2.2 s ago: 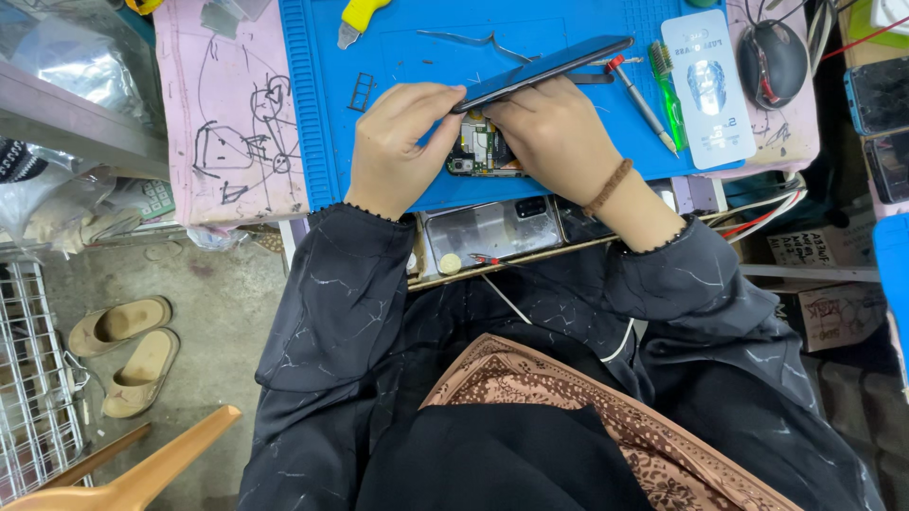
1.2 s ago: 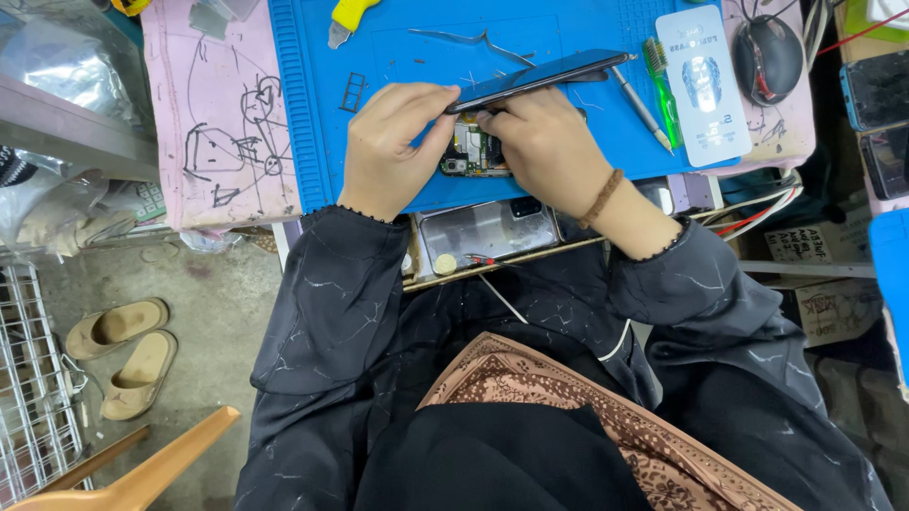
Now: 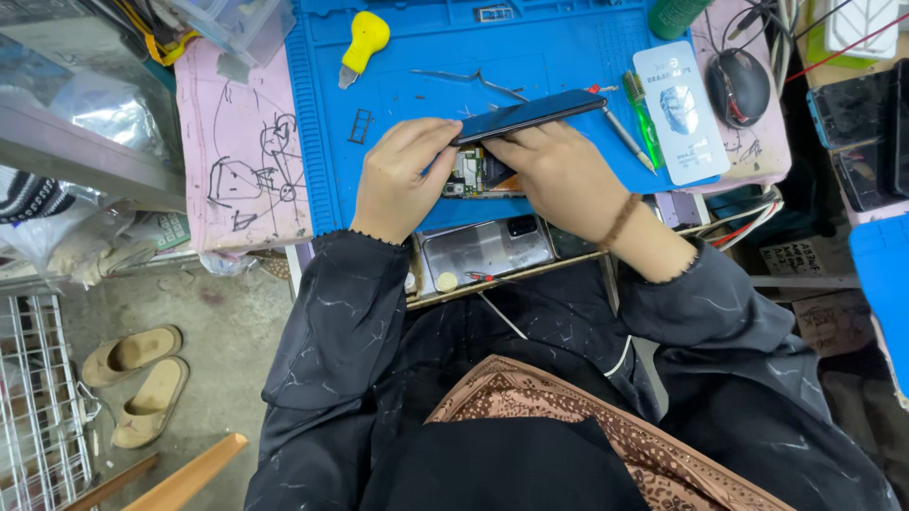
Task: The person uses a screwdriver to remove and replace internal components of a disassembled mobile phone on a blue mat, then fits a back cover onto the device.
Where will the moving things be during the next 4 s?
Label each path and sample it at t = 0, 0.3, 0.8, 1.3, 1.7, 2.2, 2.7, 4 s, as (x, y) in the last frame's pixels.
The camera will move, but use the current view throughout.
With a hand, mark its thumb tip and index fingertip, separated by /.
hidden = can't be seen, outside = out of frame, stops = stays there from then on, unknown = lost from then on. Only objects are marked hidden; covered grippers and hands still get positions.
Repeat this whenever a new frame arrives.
black phone back cover: (528, 116) (474, 128) (491, 125) (518, 119) (521, 113) (521, 106) (518, 106) (533, 107)
left hand: (451, 147)/(455, 125) (448, 146)/(450, 123) (444, 158)/(444, 127) (447, 157)/(448, 129) (444, 142)/(446, 122) (443, 137)/(444, 116) (445, 131)/(446, 111) (450, 117)/(449, 104)
right hand: (518, 173)/(486, 144) (495, 104)/(464, 95) (420, 68)/(386, 66) (577, 24)/(558, 10) (588, 82)/(576, 70) (577, 86)/(577, 77) (580, 68)/(568, 60) (521, 140)/(518, 131)

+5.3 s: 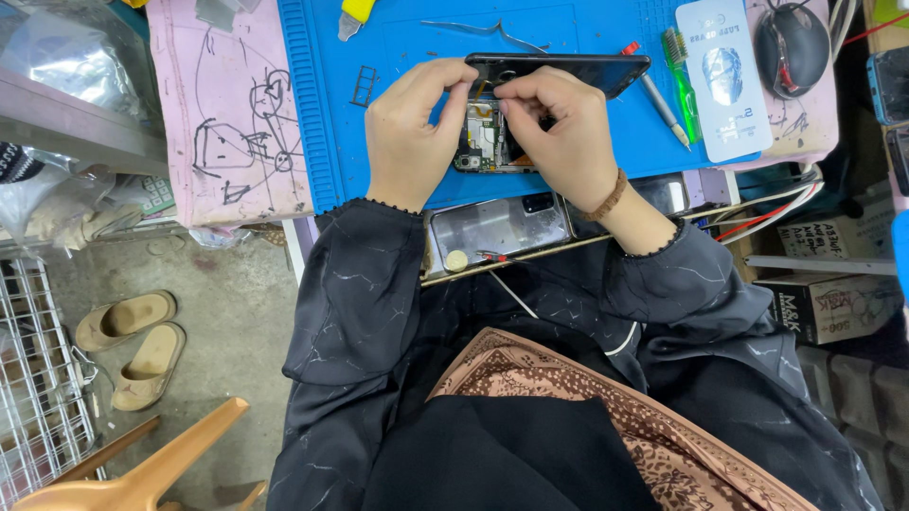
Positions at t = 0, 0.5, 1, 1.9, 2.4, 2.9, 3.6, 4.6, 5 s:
right hand: (505, 104)/(501, 91) (515, 121)/(510, 104) (502, 155)/(496, 120) (512, 170)/(499, 148) (507, 165)/(503, 143) (522, 142)/(502, 133) (520, 158)/(507, 135) (537, 156)/(504, 143) (536, 159)/(504, 148)

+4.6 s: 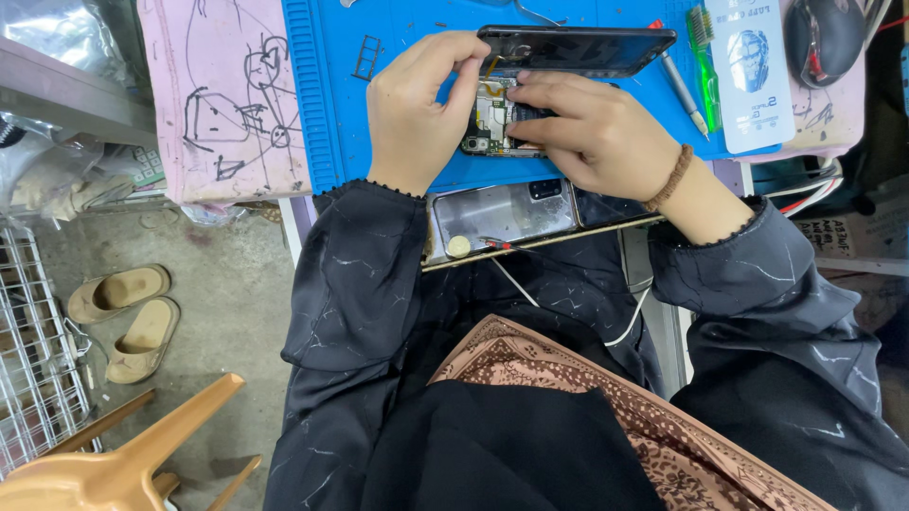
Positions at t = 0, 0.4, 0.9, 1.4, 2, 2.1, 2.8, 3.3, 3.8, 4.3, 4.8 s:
black phone back cover: (574, 48) (574, 50) (574, 50) (574, 49) (574, 40) (572, 37) (571, 30) (572, 31) (569, 35) (569, 43) (571, 32)
right hand: (549, 142)/(516, 128) (548, 145)/(515, 133) (550, 147)/(515, 134) (549, 140)/(520, 122) (529, 141)/(507, 118) (529, 146)/(511, 119) (532, 140)/(522, 123) (530, 141)/(529, 112) (539, 111)/(541, 98) (527, 95)/(519, 81) (520, 118)/(508, 88)

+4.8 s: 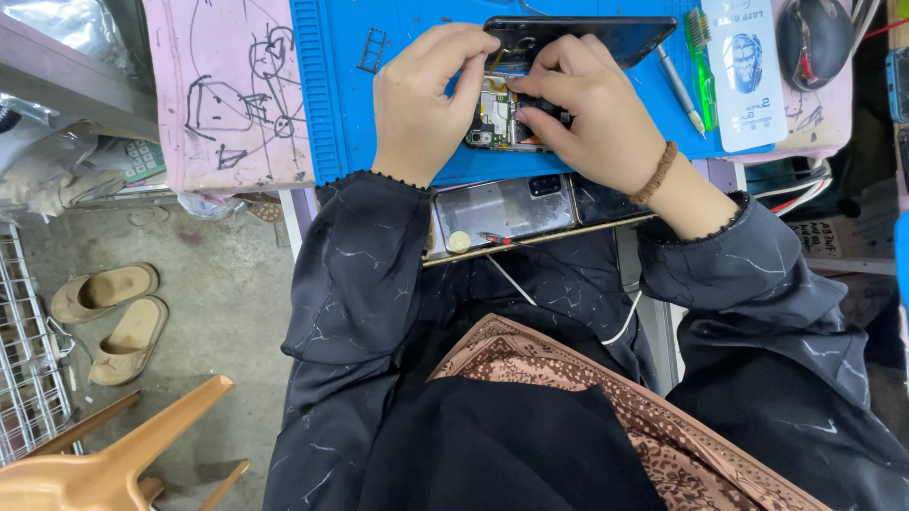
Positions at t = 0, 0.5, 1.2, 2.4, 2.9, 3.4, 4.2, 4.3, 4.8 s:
right hand: (524, 116)/(514, 86) (518, 126)/(518, 91) (510, 134)/(519, 90) (518, 154)/(512, 97) (529, 129)/(524, 86) (514, 142)/(520, 94) (519, 144)/(519, 94) (519, 142)/(525, 88) (511, 159)/(516, 95)

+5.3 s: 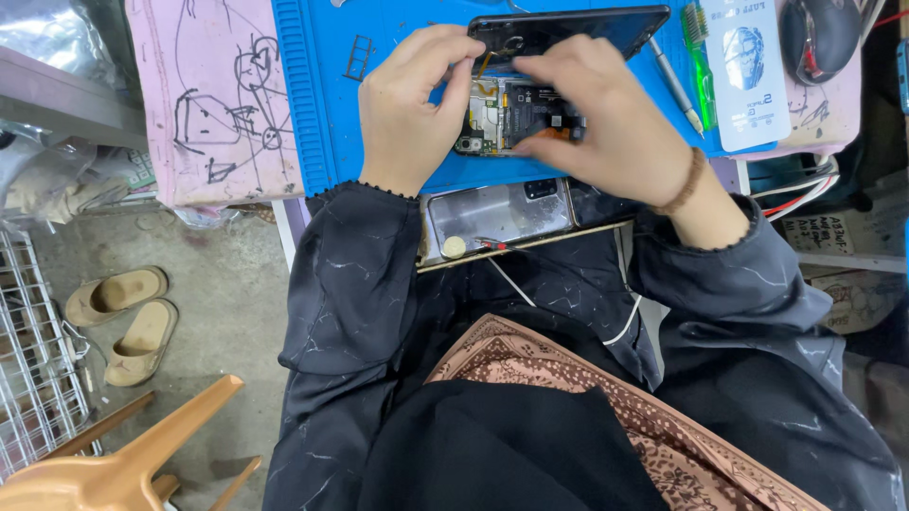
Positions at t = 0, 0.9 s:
silver screwdriver with red cap: (673, 80) outside
right hand: (530, 146)/(528, 72) (740, 30)/(737, 24)

